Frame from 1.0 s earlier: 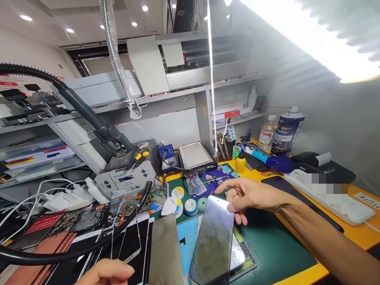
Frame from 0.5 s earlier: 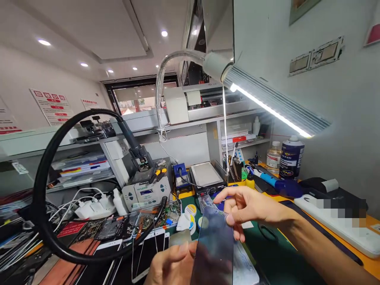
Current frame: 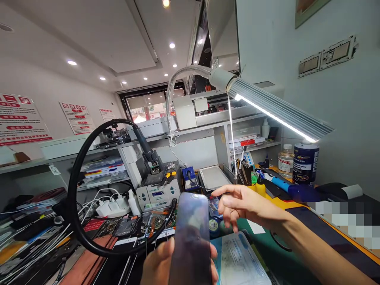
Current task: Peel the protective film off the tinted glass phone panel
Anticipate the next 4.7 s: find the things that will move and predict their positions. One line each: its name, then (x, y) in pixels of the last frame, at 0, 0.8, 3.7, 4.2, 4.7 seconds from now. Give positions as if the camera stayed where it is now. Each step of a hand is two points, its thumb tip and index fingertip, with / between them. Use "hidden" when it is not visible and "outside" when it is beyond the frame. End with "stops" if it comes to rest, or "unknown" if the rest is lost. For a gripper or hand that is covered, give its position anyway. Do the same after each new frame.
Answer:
tinted glass phone panel: (218, 230) (210, 205) (210, 207) (210, 200) (213, 193)
translucent grey protective film: (197, 241) (197, 241) hidden (199, 246) (199, 233)
right hand: (222, 204)/(213, 199) (223, 194)/(206, 216) (221, 211)/(211, 215) (218, 203)/(209, 206) (220, 195)/(211, 199)

